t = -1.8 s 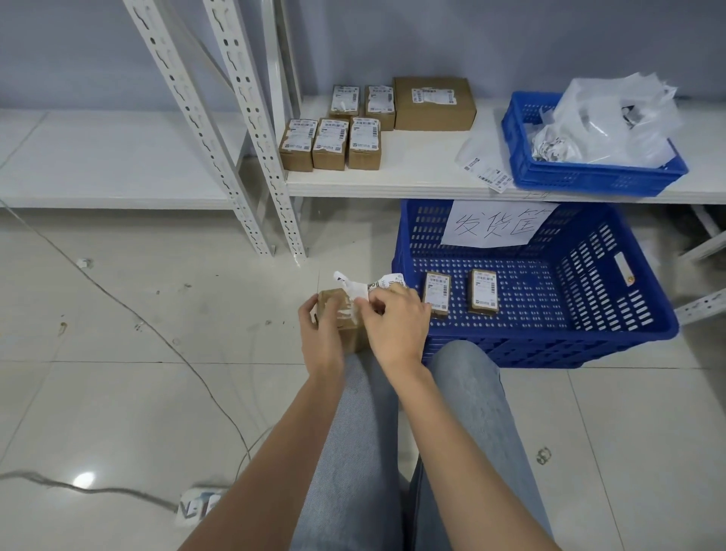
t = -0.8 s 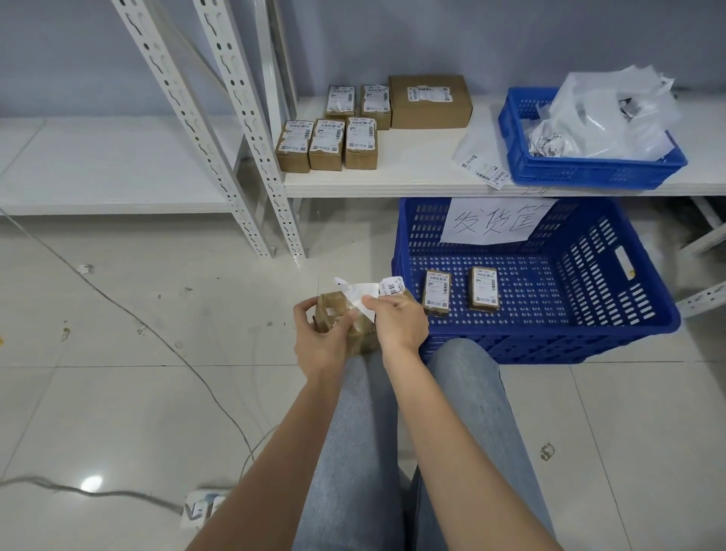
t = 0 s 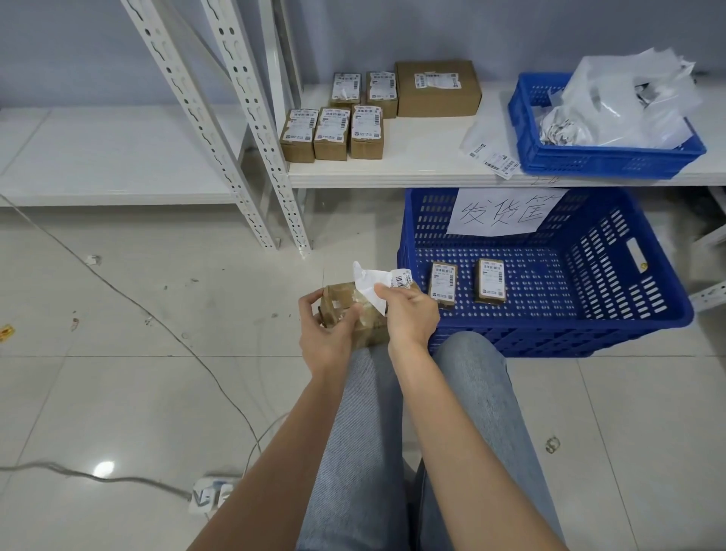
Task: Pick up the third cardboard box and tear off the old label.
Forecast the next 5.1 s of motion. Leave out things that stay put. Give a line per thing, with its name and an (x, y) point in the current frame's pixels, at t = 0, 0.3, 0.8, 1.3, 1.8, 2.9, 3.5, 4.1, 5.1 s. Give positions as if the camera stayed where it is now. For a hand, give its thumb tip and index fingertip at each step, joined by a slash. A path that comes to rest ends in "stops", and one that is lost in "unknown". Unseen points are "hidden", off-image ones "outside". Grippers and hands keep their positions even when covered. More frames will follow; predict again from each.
small taped cardboard box: (354, 315) (353, 314) (351, 314) (352, 309) (352, 305) (361, 301) (358, 304) stops
torn old shipping label: (377, 283) (378, 284) (377, 276) (376, 278) (380, 270) (383, 269) (383, 274) (381, 269) (377, 280)
left hand: (361, 304)/(330, 292) (361, 304)/(330, 292) (352, 305)/(325, 297) (352, 293)/(328, 286) (371, 298)/(320, 284) (379, 290)/(328, 274) (359, 291)/(336, 287) (360, 280)/(344, 279) (348, 288)/(341, 285)
right hand: (376, 287)/(377, 291) (377, 287)/(378, 288) (376, 274)/(375, 278) (361, 297)/(377, 289) (384, 281)/(388, 291) (385, 283)/(391, 291) (381, 282)/(380, 296) (363, 275)/(385, 291) (394, 269)/(382, 294)

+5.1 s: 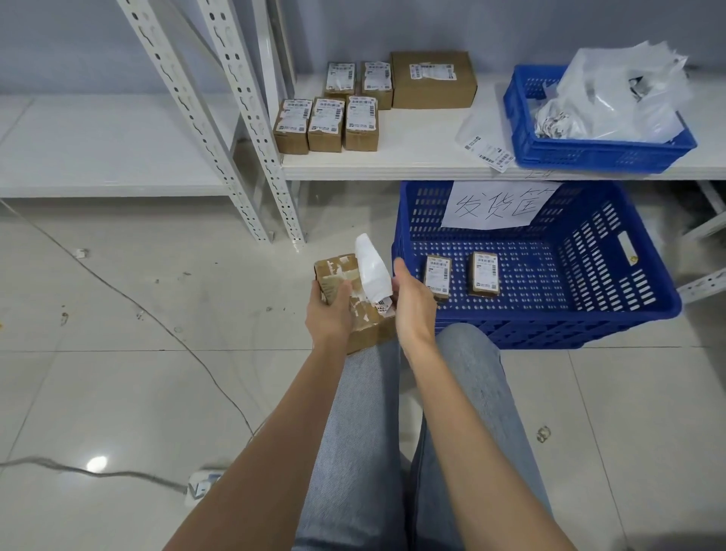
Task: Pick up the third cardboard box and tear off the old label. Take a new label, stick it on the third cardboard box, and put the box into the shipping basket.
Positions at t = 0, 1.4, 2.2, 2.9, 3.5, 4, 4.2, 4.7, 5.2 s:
small taped cardboard box: (354, 301) (353, 298) (357, 296) (402, 239) (429, 141) (420, 128) (421, 127) (444, 121) (455, 128)
torn old shipping label: (373, 273) (411, 267) (394, 257) (442, 227) (445, 146) (435, 126) (438, 123) (486, 121) (582, 103)
left hand: (344, 280)/(336, 277) (343, 277)/(329, 274) (357, 275)/(327, 266) (400, 245)/(380, 243) (427, 152)/(412, 162) (417, 136)/(403, 147) (417, 131)/(402, 146) (461, 131)/(458, 123) (535, 135)/(527, 125)
right hand: (390, 262)/(378, 286) (408, 275)/(414, 273) (388, 270)/(395, 262) (433, 225)/(422, 234) (441, 148)/(442, 153) (432, 131)/(437, 139) (437, 126)/(443, 135) (487, 116)/(488, 125) (573, 122)/(572, 107)

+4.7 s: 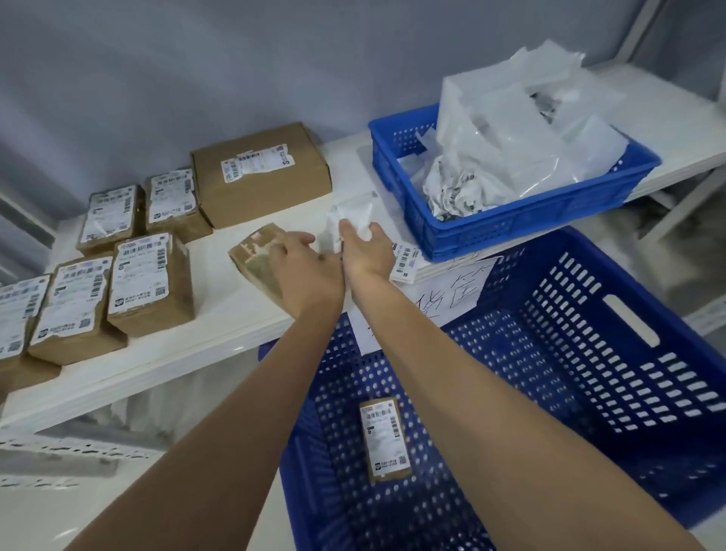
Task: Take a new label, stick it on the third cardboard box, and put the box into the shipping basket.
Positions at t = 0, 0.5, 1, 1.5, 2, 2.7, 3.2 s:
small taped cardboard box: (265, 261) (290, 268) stops
torn old shipping label: (353, 219) (485, 150) (477, 177) (461, 173) (473, 178) stops
new shipping label: (403, 261) (403, 261) (403, 261) (403, 261) (403, 261) (360, 253) (373, 262)
left hand: (316, 251)/(308, 236) (436, 217)/(418, 202) (427, 216)/(420, 199) (433, 230)/(420, 203) (435, 227)/(419, 200) (329, 280)/(330, 268) (333, 255)/(327, 265)
right hand: (347, 216)/(358, 223) (484, 183)/(473, 160) (460, 182)/(456, 209) (450, 189)/(460, 191) (443, 192)/(443, 203) (379, 266)/(366, 250) (370, 283)/(353, 274)

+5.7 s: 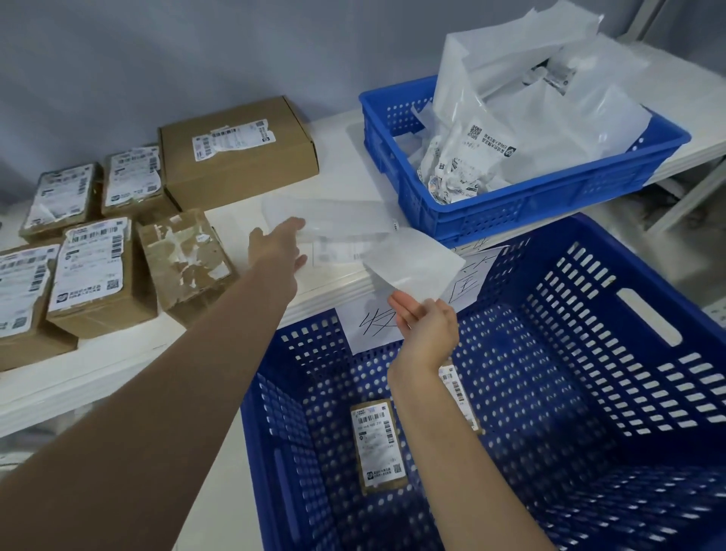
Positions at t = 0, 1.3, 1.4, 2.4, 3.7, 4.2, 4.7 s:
small taped cardboard box: (187, 264) (187, 264) (187, 264) (187, 264) (181, 265) (176, 253) (156, 266)
new shipping label: (414, 264) (429, 268) (421, 264) (265, 247) (176, 250) (170, 240) (146, 246)
translucent label backing paper: (323, 220) (317, 219) (305, 225) (287, 233) stops
left hand: (300, 220)/(277, 228) (301, 226)/(292, 232) (311, 224)/(262, 231) (253, 275)/(245, 281) (161, 272)/(127, 276) (168, 259)/(156, 273) (138, 288)/(129, 291)
right hand: (427, 306)/(427, 294) (452, 310)/(442, 300) (448, 310)/(438, 302) (276, 272)/(280, 295) (200, 259)/(227, 263) (189, 249)/(232, 257) (170, 263)/(223, 270)

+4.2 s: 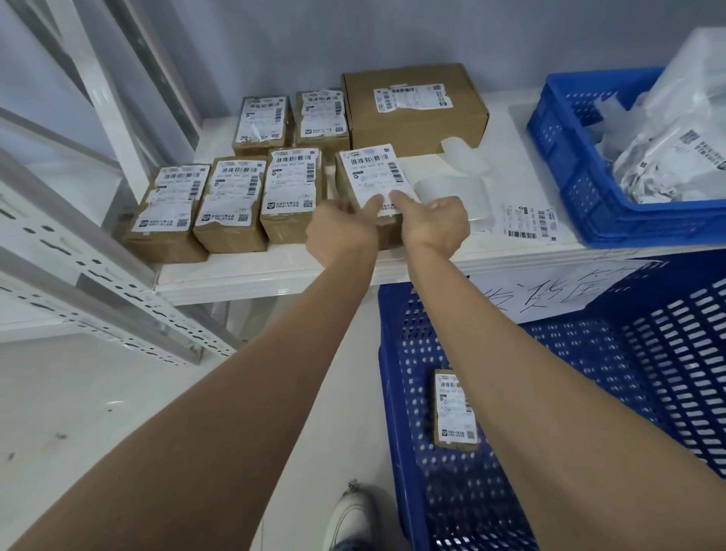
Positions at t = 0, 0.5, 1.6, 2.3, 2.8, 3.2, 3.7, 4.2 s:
small taped cardboard box: (375, 191) (407, 195) outside outside outside hidden hidden outside
new shipping label: (375, 178) (437, 155) hidden hidden hidden hidden hidden hidden
left hand: (376, 194)/(353, 203) (402, 210)/(371, 212) (441, 450)/(399, 442) (486, 427)/(397, 377) (410, 402)/(425, 429) (471, 390)/(434, 414) (494, 392)/(465, 431) (547, 471)/(499, 490)
right hand: (389, 189)/(418, 206) (426, 196)/(450, 213) (461, 496)/(460, 457) (500, 447)/(491, 479) (592, 394)/(527, 473) (668, 414)/(551, 512) (539, 474)/(517, 518) (537, 544)/(553, 507)

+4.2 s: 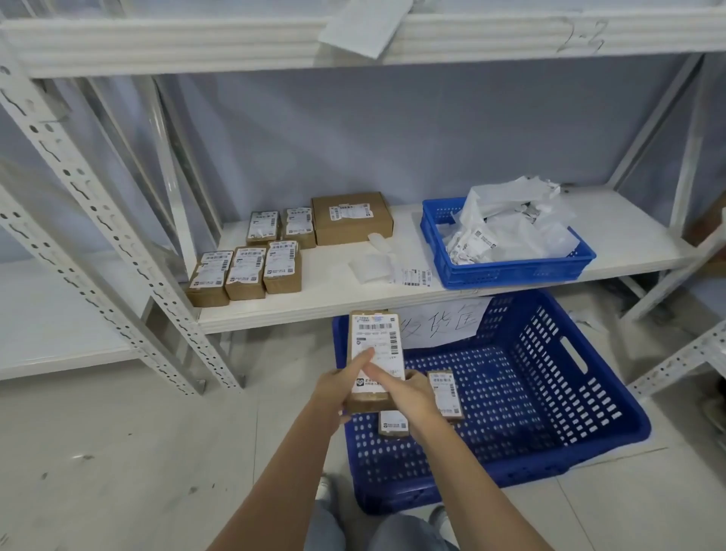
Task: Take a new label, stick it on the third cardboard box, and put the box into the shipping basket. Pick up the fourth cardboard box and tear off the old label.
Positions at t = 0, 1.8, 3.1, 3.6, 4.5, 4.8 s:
small taped cardboard box: (375, 359) (484, 412) hidden (486, 410) stops
new shipping label: (377, 352) (485, 410) hidden (487, 409) stops
small labeled cardboard box: (282, 266) hidden (278, 263) (286, 258) (307, 265) (312, 268)
left hand: (373, 351)/(368, 376) (474, 428)/(473, 430) (272, 275)/(276, 290) (284, 282)/(286, 289) (304, 278)/(302, 285) (313, 289)/(307, 294)
right hand: (365, 368)/(385, 375) (487, 422)/(508, 430) (285, 268)/(291, 288) (290, 283)/(294, 290) (317, 270)/(323, 285) (325, 285)/(330, 296)

